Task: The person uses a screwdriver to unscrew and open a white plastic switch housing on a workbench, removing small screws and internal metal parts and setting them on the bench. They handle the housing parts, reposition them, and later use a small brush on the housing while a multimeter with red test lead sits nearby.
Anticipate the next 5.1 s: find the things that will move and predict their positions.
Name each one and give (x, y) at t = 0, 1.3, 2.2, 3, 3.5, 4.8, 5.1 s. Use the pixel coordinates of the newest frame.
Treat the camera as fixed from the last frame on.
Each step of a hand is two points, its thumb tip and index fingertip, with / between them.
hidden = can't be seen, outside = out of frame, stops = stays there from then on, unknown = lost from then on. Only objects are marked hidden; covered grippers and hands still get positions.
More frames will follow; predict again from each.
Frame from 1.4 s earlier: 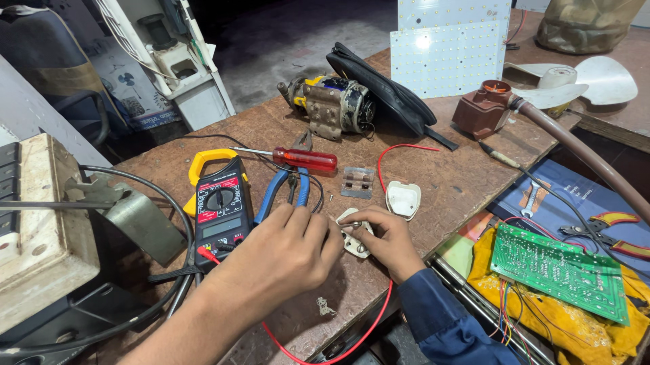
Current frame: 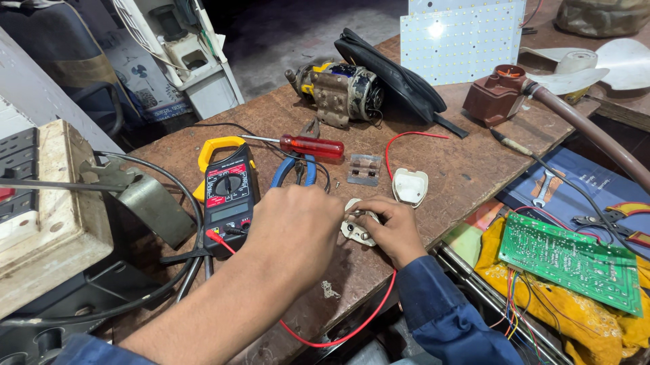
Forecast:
white plastic plug base: (356, 223) (355, 222) (357, 218) (358, 215) (363, 205) (368, 199) (372, 200)
green-handled screwdriver: hidden (344, 214) (320, 214) (322, 229) (320, 255) (329, 250) (335, 255)
small metal plug pin: hidden hidden hidden hidden (374, 198) (348, 207) (351, 203)
small metal plug pin: (364, 236) (363, 234) (367, 232) (368, 231) (367, 220) (355, 218) (357, 216)
left hand: (323, 231)/(320, 227) (325, 218)/(313, 215) (308, 202)/(285, 224) (314, 219)/(291, 237) (328, 258)/(302, 258) (343, 254)/(312, 256) (352, 260)/(315, 258)
right hand: (357, 220)/(354, 209) (357, 219)/(353, 208) (355, 215)/(354, 206) (355, 212)/(354, 203) (371, 211)/(366, 188) (361, 213)/(381, 182) (363, 209)/(385, 183)

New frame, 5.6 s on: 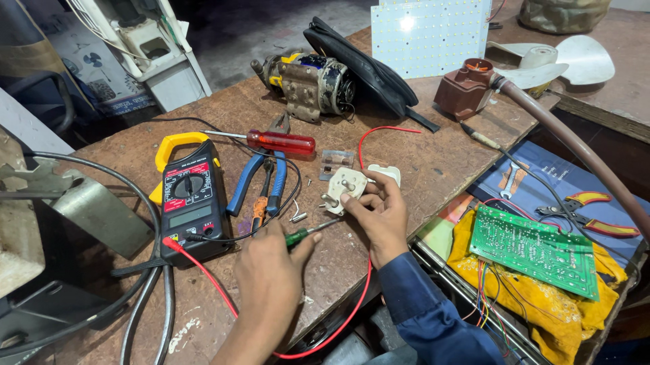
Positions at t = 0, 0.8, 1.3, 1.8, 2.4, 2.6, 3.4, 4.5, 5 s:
white plastic plug base: (345, 190) (355, 203) (360, 191) (342, 215) (344, 211) (343, 212) (342, 213) (345, 213) (348, 213)
green-handled screwdriver: (300, 235) (290, 226) (298, 236) (289, 236) (282, 235) (285, 238) (287, 238) (283, 249) (283, 250)
small metal plug pin: (345, 214) (370, 216) (373, 206) (336, 231) (340, 228) (340, 229) (340, 232) (342, 232) (346, 233)
small metal plug pin: (348, 185) (365, 192) (376, 186) (348, 210) stops
left hand: (318, 238)/(281, 244) (276, 259)/(276, 222) (282, 282)/(298, 231) (276, 280)/(294, 231) (268, 281)/(281, 223) (269, 278)/(281, 223) (270, 274)/(275, 231) (285, 254)/(276, 251) (285, 252)/(273, 242)
right hand: (345, 200)/(363, 171) (361, 202)/(354, 171) (371, 190)/(370, 169) (336, 206)/(356, 195) (337, 204)/(358, 193) (337, 204)/(358, 194) (335, 207)/(355, 194) (335, 207)/(352, 203) (337, 206)/(354, 201)

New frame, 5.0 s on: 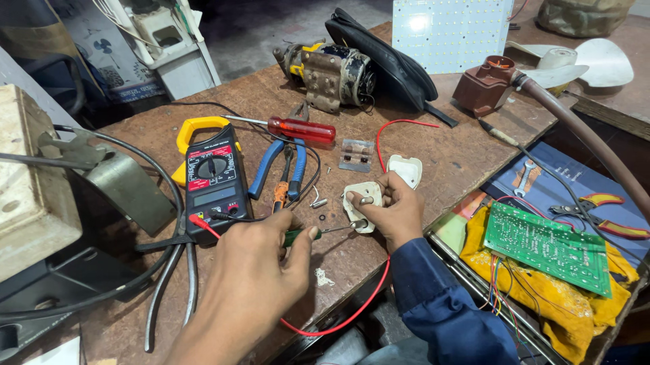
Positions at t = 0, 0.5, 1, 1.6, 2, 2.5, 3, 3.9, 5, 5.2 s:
white plastic plug base: (363, 205) (363, 204) (367, 199) (380, 195) (369, 195) stops
green-handled screwdriver: (304, 234) (301, 235) (322, 236) (341, 238) (331, 248) (320, 251) (314, 238) (322, 252) (333, 235) (334, 235)
small metal plug pin: (360, 224) (357, 224) (363, 229) (381, 215) (369, 226) (362, 228) (361, 231) (365, 225) stops
left hand: (307, 237)/(294, 227) (305, 236)/(287, 230) (290, 264)/(293, 241) (315, 262)/(327, 223) (310, 266)/(322, 236) (322, 267)/(298, 262) (313, 246)/(297, 252) (305, 285)/(324, 247) (306, 275)/(324, 232) (307, 275)/(325, 233)
right hand: (352, 197)/(369, 194) (352, 196)/(370, 195) (353, 201)/(354, 188) (369, 188)/(365, 181) (356, 199)/(353, 191) (355, 203)/(354, 196) (356, 200)/(356, 193) stops

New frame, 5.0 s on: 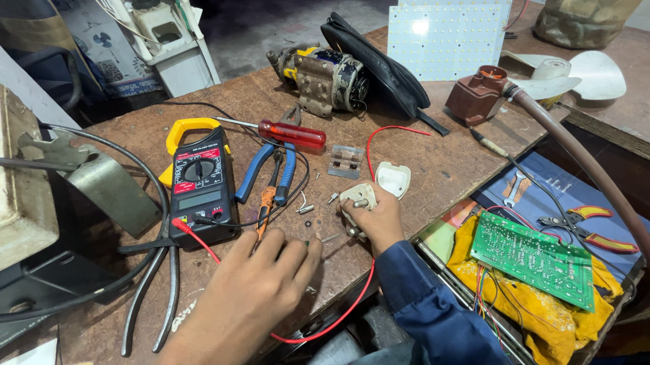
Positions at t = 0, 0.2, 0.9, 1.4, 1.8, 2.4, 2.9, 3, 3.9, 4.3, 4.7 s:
green-handled screwdriver: (317, 243) (317, 243) (318, 251) (283, 214) (259, 190) (274, 172) (257, 197) stops
small metal plug pin: (361, 203) (361, 204) (360, 205) (363, 202) (370, 201) (373, 199) (376, 200) (376, 199) (363, 205) (360, 214) (359, 216)
left hand: (289, 282)/(309, 240) (290, 283)/(309, 240) (311, 283)/(303, 264) (271, 232)/(253, 229) (260, 197)/(252, 186) (269, 186)/(261, 172) (349, 235)/(355, 219) (343, 232)/(351, 218) (324, 223)/(333, 198) (324, 229)/(335, 201) (329, 225)/(337, 195)
right hand: (347, 204)/(344, 195) (346, 205)/(344, 195) (347, 205)/(344, 194) (346, 196)/(347, 187) (351, 185)/(349, 193) (358, 181)/(355, 190) (364, 182)/(367, 192) (364, 179)/(365, 191) (352, 210)/(362, 181) (351, 218)/(368, 188) (352, 219)/(369, 191)

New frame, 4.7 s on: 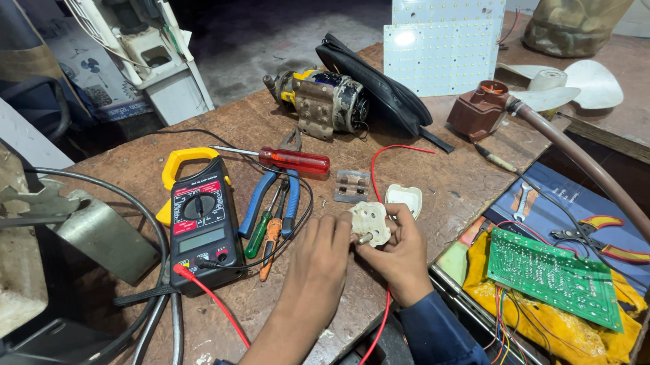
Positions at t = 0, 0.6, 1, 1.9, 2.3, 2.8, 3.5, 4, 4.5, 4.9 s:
left hand: (337, 252)/(344, 220) (348, 242)/(339, 232) (332, 251)/(336, 235) (335, 250)/(339, 230) (334, 248)/(341, 227) (339, 238)/(340, 224) (337, 247)/(346, 224) (348, 231)/(337, 227) (340, 247)/(348, 226) (342, 249)/(349, 225)

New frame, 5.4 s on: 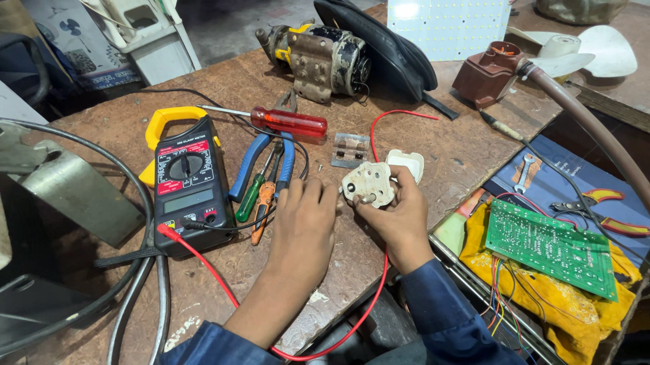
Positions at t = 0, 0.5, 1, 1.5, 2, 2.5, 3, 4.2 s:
white plastic plug base: (369, 185) (370, 182) (366, 185) (373, 181) (359, 173) (355, 174) (354, 173) (324, 164)
small metal plug pin: (370, 198) (373, 196) (370, 199) (378, 193) (361, 168) (356, 165) (360, 166) (344, 196)
small black washer: (350, 188) (352, 185) (348, 189) (343, 186) (337, 182) hidden hidden hidden
left hand: (327, 216)/(333, 197) (327, 212)/(330, 199) (323, 214)/(329, 179) (354, 214)/(349, 169) (348, 202)/(333, 173) (347, 202)/(333, 194) (345, 202)/(332, 185) (317, 190)/(308, 178)
right hand: (357, 204)/(374, 171) (358, 199)/(376, 169) (353, 204)/(372, 170) (360, 196)/(370, 166) (369, 190)/(365, 163) (355, 201)/(360, 167) (355, 203)/(362, 169) (356, 199)/(354, 190)

